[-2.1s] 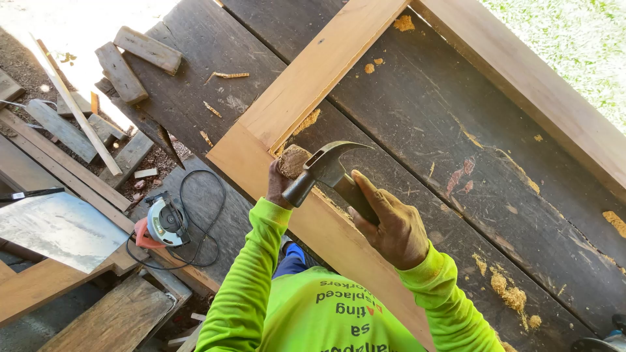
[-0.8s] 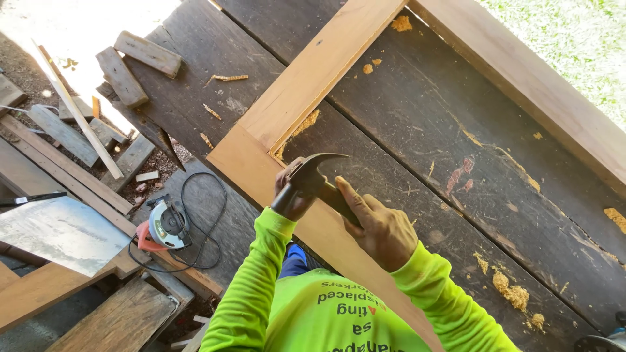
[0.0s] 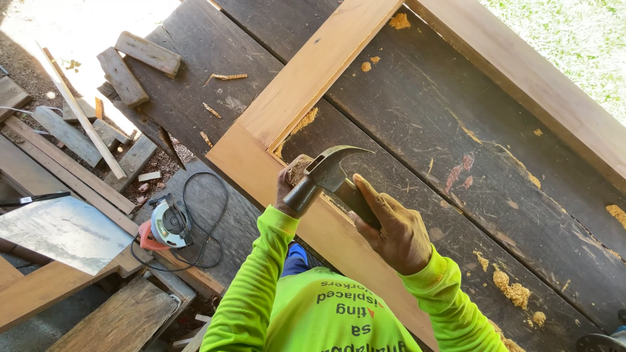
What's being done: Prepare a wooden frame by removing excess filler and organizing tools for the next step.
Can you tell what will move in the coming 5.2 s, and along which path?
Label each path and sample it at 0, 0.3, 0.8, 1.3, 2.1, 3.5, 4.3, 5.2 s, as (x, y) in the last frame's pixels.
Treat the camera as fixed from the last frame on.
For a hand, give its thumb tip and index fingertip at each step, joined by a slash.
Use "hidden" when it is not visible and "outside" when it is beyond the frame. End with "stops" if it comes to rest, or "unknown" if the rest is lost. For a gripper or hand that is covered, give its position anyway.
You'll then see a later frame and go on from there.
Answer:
claw hammer: (343, 189) (340, 189) (358, 207) (330, 186) (373, 213) (364, 209) (341, 193) (371, 211)
wooden-handled chisel: (298, 169) (298, 171) (303, 179) (294, 169) (308, 183) (309, 184) (303, 176) (321, 186)
left hand: (325, 180)/(320, 167) (331, 188)/(321, 169) (325, 184)/(319, 174) (325, 180)/(319, 166) (333, 183)/(324, 177) (331, 184)/(324, 177) (336, 190)/(329, 177) (342, 188)/(335, 180)
right hand: (354, 221)/(359, 175) (352, 221)/(358, 176) (353, 230)/(371, 186) (347, 220)/(348, 173) (363, 237)/(390, 197) (364, 235)/(383, 189) (360, 229)/(358, 180) (367, 232)/(384, 190)

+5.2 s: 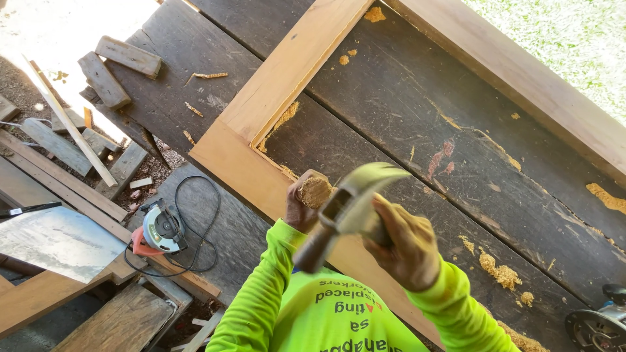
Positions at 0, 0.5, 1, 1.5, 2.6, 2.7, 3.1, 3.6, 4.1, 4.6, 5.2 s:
claw hammer: (362, 213) (334, 197) (338, 195) (363, 215) (341, 195) (342, 195) (344, 195) (344, 195) (331, 197) (336, 195) (345, 194)
wooden-handled chisel: (314, 191) (300, 179) (308, 186) (316, 192) (299, 177) (298, 176) (301, 179) (301, 178) (300, 178) (300, 177) hidden
left hand: (336, 193)/(328, 185) (327, 188)/(323, 177) (337, 193)/(330, 173) (336, 201)/(331, 189) (319, 184)/(313, 172) (302, 173)/(306, 165) (315, 182)/(313, 170) (335, 196)/(330, 177) (336, 194)/(330, 173) (328, 187)/(322, 174) (341, 197)/(333, 177)
right hand: (359, 235)/(374, 193) (352, 232)/(350, 186) (356, 229)/(355, 182) (364, 241)/(378, 196) (357, 225)/(357, 183) (358, 226)/(357, 184) (360, 226)/(359, 183) (360, 227)/(360, 183) (357, 229)/(348, 185) (358, 230)/(354, 182) (368, 232)/(365, 182)

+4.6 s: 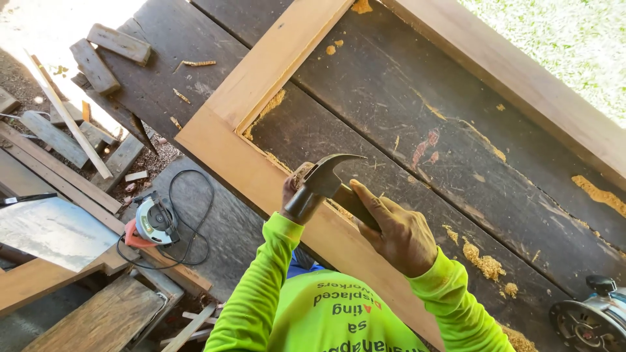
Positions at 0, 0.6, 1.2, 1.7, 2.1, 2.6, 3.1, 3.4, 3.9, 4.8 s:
claw hammer: (338, 192) (348, 191) (342, 195) (353, 192) (355, 194) (342, 196) (350, 193) (352, 193) (375, 210) (345, 191)
wooden-handled chisel: (302, 175) hidden hidden (311, 178) (310, 177) (308, 177) (307, 176) (308, 177) (318, 187) (304, 179)
left hand: (329, 186)/(324, 172) (343, 196)/(335, 176) (339, 188)/(334, 177) (340, 189)/(334, 172) (346, 191)/(342, 166) (347, 193)/(341, 175) (328, 185)/(322, 171) (323, 180)/(322, 171) (340, 189)/(332, 181) (334, 191)/(326, 174)
right hand: (359, 228)/(358, 180) (369, 229)/(369, 179) (363, 229)/(361, 184) (369, 225)/(372, 179) (370, 229)/(374, 181) (367, 229)/(359, 186) (368, 227)/(368, 182) (368, 224)/(369, 181) (375, 236)/(394, 193) (360, 223)/(362, 179)

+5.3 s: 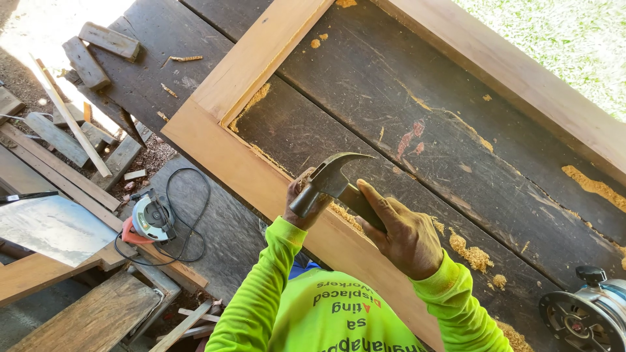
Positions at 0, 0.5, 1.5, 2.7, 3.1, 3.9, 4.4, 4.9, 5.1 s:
claw hammer: (345, 193) (377, 213) (341, 196) (353, 196) (353, 198) (347, 203) (354, 197) (381, 211) (363, 203)
wooden-handled chisel: (305, 182) (322, 194) hidden (312, 188) (313, 187) (314, 186) (320, 190) stops
left hand: (337, 195)/(329, 176) (343, 196)/(336, 190) (341, 201)/(335, 179) (342, 201)/(335, 183) (346, 204)/(340, 178) (344, 196)/(338, 183) (350, 200)/(346, 184) (348, 204)/(342, 190) (341, 197)/(342, 185)
right hand: (360, 226)/(363, 181) (370, 238)/(394, 191) (364, 231)/(359, 185) (368, 227)/(370, 184) (368, 228)/(370, 184) (370, 236)/(363, 191) (374, 232)/(371, 185) (383, 234)/(403, 191) (377, 233)/(380, 188)

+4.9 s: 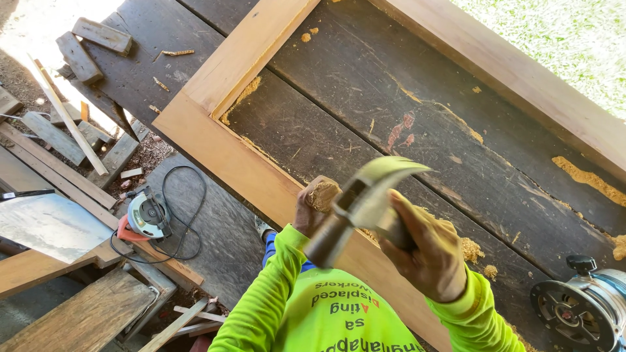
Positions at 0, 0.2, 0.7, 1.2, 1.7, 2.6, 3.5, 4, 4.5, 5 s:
claw hammer: (378, 213) (360, 205) (352, 199) (355, 199) (361, 202) (354, 210) (369, 215) (351, 216) (362, 210) (367, 209)
left hand: (344, 204)/(338, 191) (337, 198)/(337, 185) (344, 201)/(337, 184) (348, 209)/(344, 187) (351, 208)/(344, 181) (346, 213)/(342, 196) (353, 223)/(349, 198) stops
right hand: (380, 236)/(399, 193) (374, 234)/(375, 189) (372, 232)/(369, 186) (372, 231)/(371, 188) (375, 235)/(378, 189) (376, 246)/(372, 199) (378, 245)/(389, 202) (374, 249)/(367, 202) (377, 242)/(377, 198) (378, 240)/(384, 197)

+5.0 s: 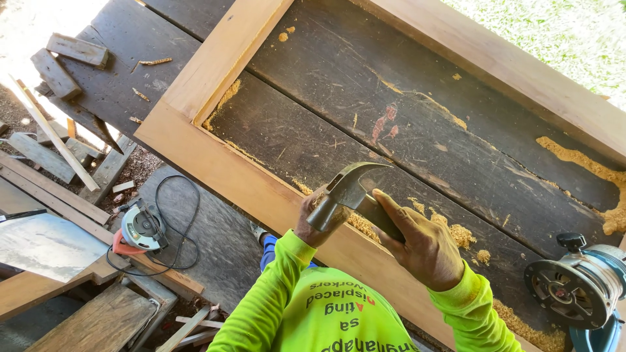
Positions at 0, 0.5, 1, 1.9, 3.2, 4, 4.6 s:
claw hammer: (363, 203) (357, 215) (360, 209) (376, 208) (354, 222) (397, 282) (368, 307)
wooden-handled chisel: (315, 200) (315, 200) (315, 199) hidden hidden (316, 233) (305, 248)
left hand: (349, 215)/(346, 192) (359, 215)/(358, 182) (342, 214)/(337, 199) (358, 222)/(356, 202) (361, 225)/(355, 201) (341, 242)/(334, 234) (329, 259)/(322, 251)
right hand: (375, 234)/(378, 190) (377, 247)/(372, 201) (379, 242)/(376, 196) (386, 240)/(393, 195) (383, 254)/(370, 207) (381, 303)/(387, 278) (347, 320)/(356, 314)

